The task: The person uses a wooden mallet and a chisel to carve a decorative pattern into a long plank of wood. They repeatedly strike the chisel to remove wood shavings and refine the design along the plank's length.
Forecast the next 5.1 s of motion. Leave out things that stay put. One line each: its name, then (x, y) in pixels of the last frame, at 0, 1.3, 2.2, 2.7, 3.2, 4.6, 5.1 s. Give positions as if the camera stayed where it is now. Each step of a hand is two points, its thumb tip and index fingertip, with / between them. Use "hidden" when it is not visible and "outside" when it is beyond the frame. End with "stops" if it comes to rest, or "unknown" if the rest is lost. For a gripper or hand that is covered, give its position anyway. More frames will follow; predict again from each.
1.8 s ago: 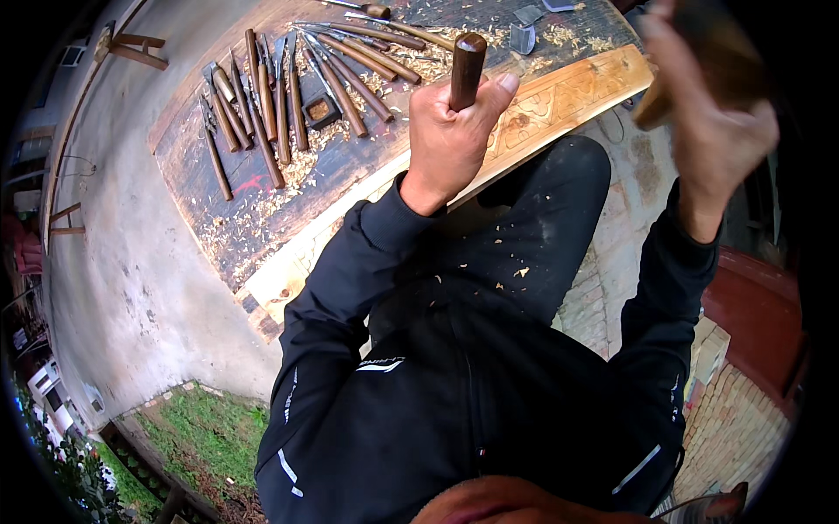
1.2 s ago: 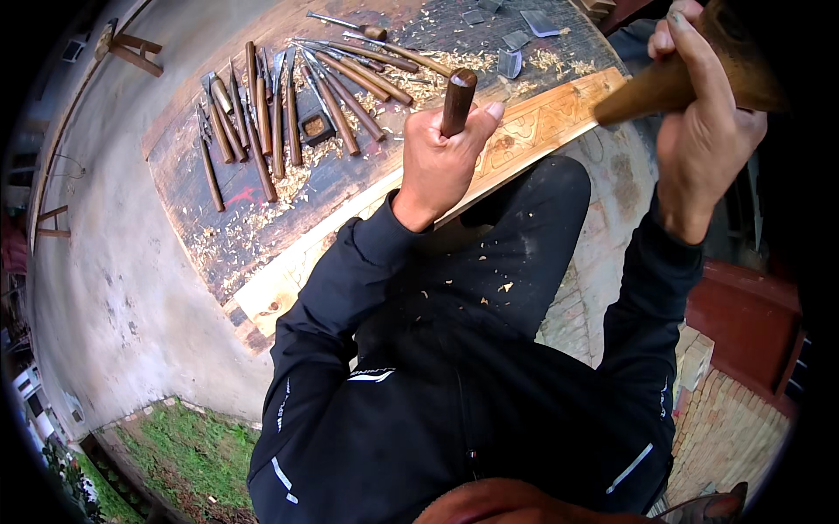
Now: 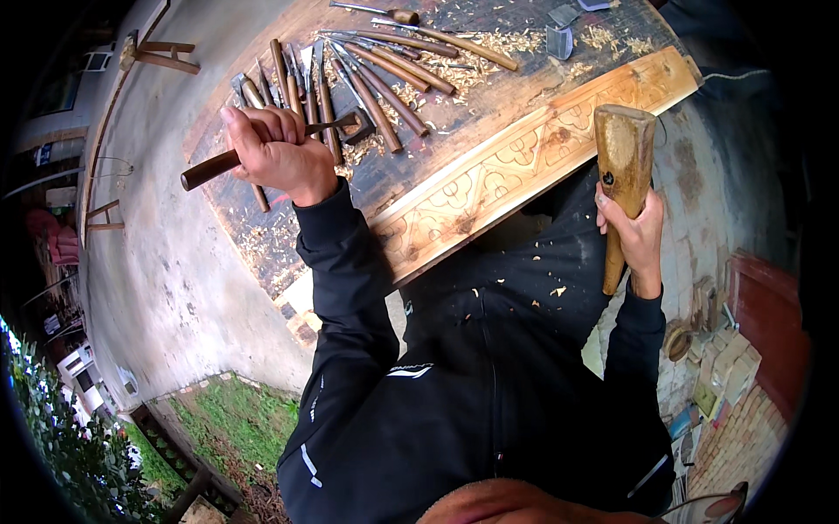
wooden mallet: (623, 183) (619, 182) (617, 182) (711, 138) (557, 176) (553, 176) (607, 324)
chisel with dark wooden handle: (262, 147) (381, 216) (389, 214) (458, 177) (466, 182) (449, 179) (527, 221)
left hand: (222, 113)/(265, 138) (327, 173)/(375, 220) (355, 164)/(393, 209) (489, 137)/(489, 180) (525, 160)/(495, 196) (495, 147)/(484, 190) (574, 208)/(551, 224)
right hand: (599, 196)/(604, 190) (596, 193)/(603, 187) (594, 195)/(601, 185) (642, 151)/(689, 86) (596, 137)/(564, 79) (566, 211)/(597, 149) (681, 292)/(771, 251)

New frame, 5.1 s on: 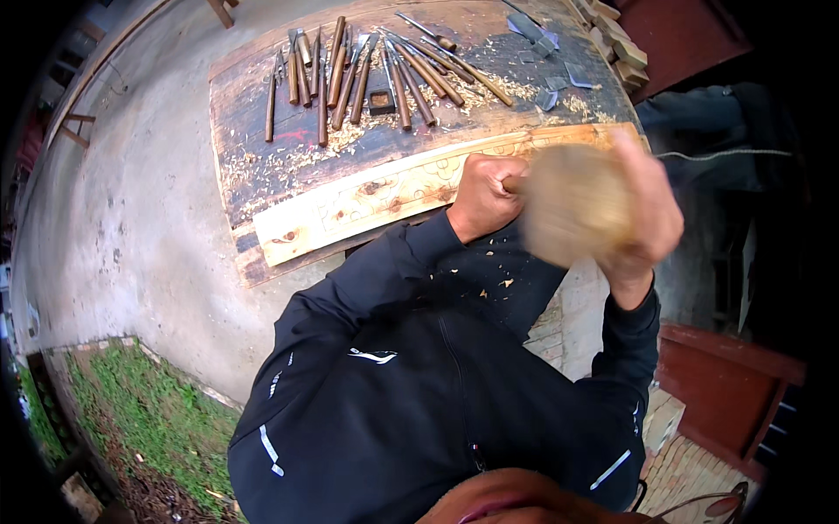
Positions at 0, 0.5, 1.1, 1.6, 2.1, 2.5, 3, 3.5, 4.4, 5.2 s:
wooden mallet: (579, 206) (701, 239) (721, 337) (580, 269) (700, 304) (685, 304) (607, 210) (567, 219) (530, 188) (479, 158)
chisel with dark wooden handle: (506, 185) (523, 212) (516, 226) (517, 220) (520, 241) (513, 232) (395, 193) (407, 191) (418, 198) (393, 175)
left hand: (543, 177)/(523, 192) (567, 204)/(526, 216) (560, 216)/(517, 226) (554, 207)/(514, 222) (564, 246)/(522, 246) (557, 222)/(514, 232) (382, 166)/(410, 199) (373, 166)/(410, 199) (402, 164)/(425, 194) (457, 169)/(441, 132)
right hand: (623, 175)/(666, 134) (652, 204)/(694, 186) (729, 318)/(781, 312) (648, 238)/(674, 217) (664, 236)/(710, 235) (646, 235)/(695, 227) (571, 217)/(585, 208) (545, 228)/(560, 216) (532, 203)/(556, 170) (489, 136)/(514, 112)

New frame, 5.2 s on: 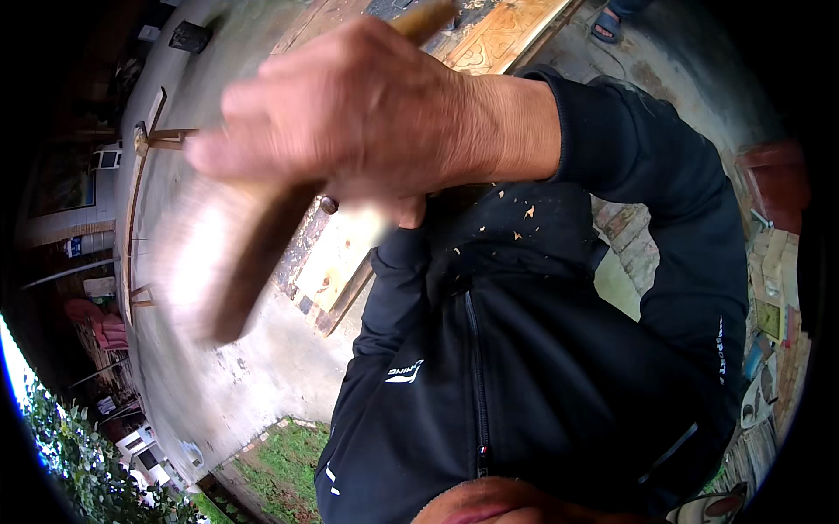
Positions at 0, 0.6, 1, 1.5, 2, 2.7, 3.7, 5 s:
wooden mallet: (269, 203) (336, 122) (494, 69) (500, 79) (476, 73) hidden (286, 23) (580, 107)
chisel with dark wooden handle: (343, 200) (343, 200) (324, 195) (325, 183) (328, 168) (350, 118) (343, 142) (243, 191)
left hand: (390, 155)/(354, 139) (314, 179)/(352, 198) (283, 178)/(327, 196) (291, 163)/(333, 185) (310, 132)/(339, 166) (359, 82)/(380, 118) (333, 105)/(370, 132) (214, 169)/(252, 183)
right hand: (275, 174)/(248, 160) (342, 96)/(308, 60) (481, 94)/(484, 74) (488, 101)/(494, 84) (466, 96)/(470, 66) unknown

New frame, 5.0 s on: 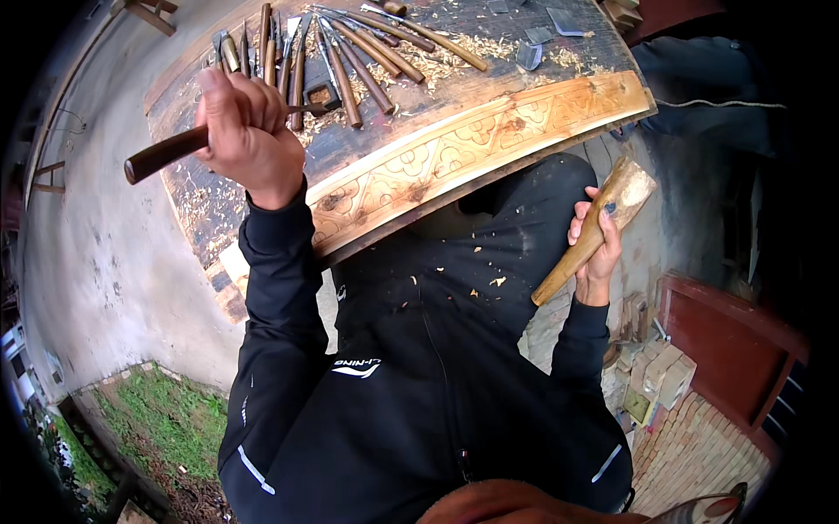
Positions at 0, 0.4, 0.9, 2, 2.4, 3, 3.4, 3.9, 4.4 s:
wooden mallet: (600, 223) (600, 219) (598, 220) (593, 218) (596, 218) (584, 206) (577, 210) (581, 206) (561, 155)
chisel with dark wooden handle: (229, 134) (227, 106) (230, 105) (293, 103) (288, 91) (273, 97) (300, 155) (313, 199) (301, 205)
left hand: (204, 78)/(247, 126) (194, 66)/(226, 103) (212, 64)/(238, 101) (326, 112)/(310, 81) (316, 89)/(305, 60) (294, 97)/(294, 73) (321, 145)/(310, 139) (333, 185)/(314, 188) (318, 191)/(305, 191)
right hand: (603, 210)/(588, 189) (594, 209)/(587, 188) (594, 209)/(588, 188) (592, 206)/(587, 187) (592, 206)/(587, 187) (575, 198)/(570, 193) (571, 200)/(566, 199) (588, 192)/(569, 175) (568, 143)/(532, 124)

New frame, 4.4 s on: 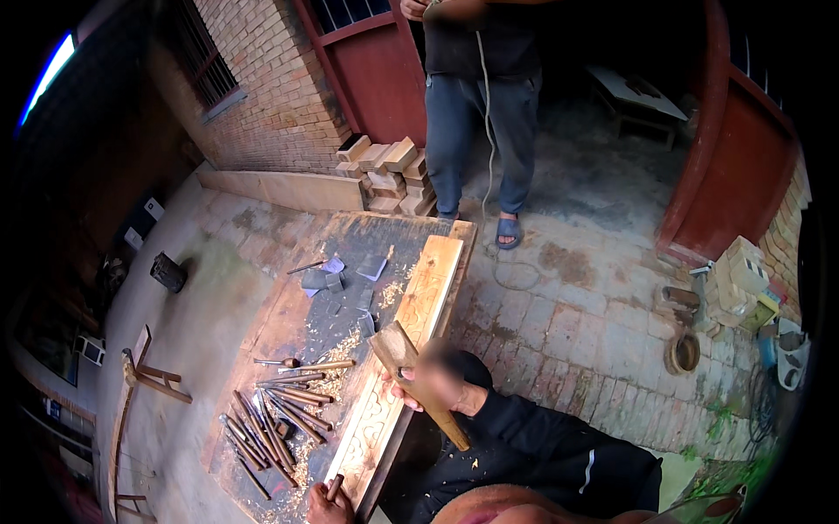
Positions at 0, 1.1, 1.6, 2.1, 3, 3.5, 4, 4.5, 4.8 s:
wooden mallet: (414, 377) (420, 373) (456, 381) (452, 376) (454, 368) (446, 373) (446, 373) (442, 372) (439, 375)
chisel with dark wooden handle: (329, 498) (332, 500) (329, 499) (267, 480) (382, 401) (371, 399) (366, 399) (346, 389) (336, 390)
left hand: (334, 486)/(326, 489) (336, 482)/(331, 488) (335, 490)/(321, 486) (266, 484)/(265, 466) (399, 396)/(380, 388) (383, 391)/(369, 386) (374, 389)/(364, 386) (347, 378)/(342, 379) (335, 378)/(332, 379)
right hand: (403, 372)/(385, 379) (414, 362)/(395, 368) (466, 368)/(434, 376) (461, 368)/(433, 374) (468, 366)/(438, 368) (458, 372)/(437, 374) (457, 372)/(437, 374) (455, 375)/(434, 374) (448, 379)/(433, 378)

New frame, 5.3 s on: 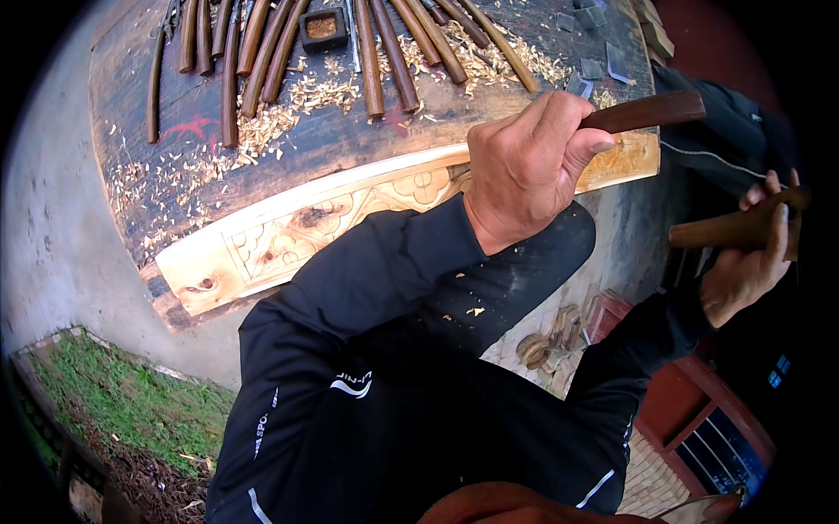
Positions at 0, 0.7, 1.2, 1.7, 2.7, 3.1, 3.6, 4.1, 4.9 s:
wooden mallet: (747, 229) (767, 186) (728, 180) (746, 193) (753, 285) (754, 260) (605, 248) stops
chisel with dark wooden handle: (574, 134) (567, 133) (579, 219) (561, 134) (581, 187) (570, 245) (525, 306) (524, 294) (524, 293)
left hand: (610, 135)/(582, 118) (603, 144)/(573, 124) (609, 250)/(589, 202) (595, 143)/(564, 123) (605, 198)/(579, 170) (594, 292)/(573, 237) (551, 333)/(521, 303) (554, 322)/(525, 294) (556, 319)/(527, 294)

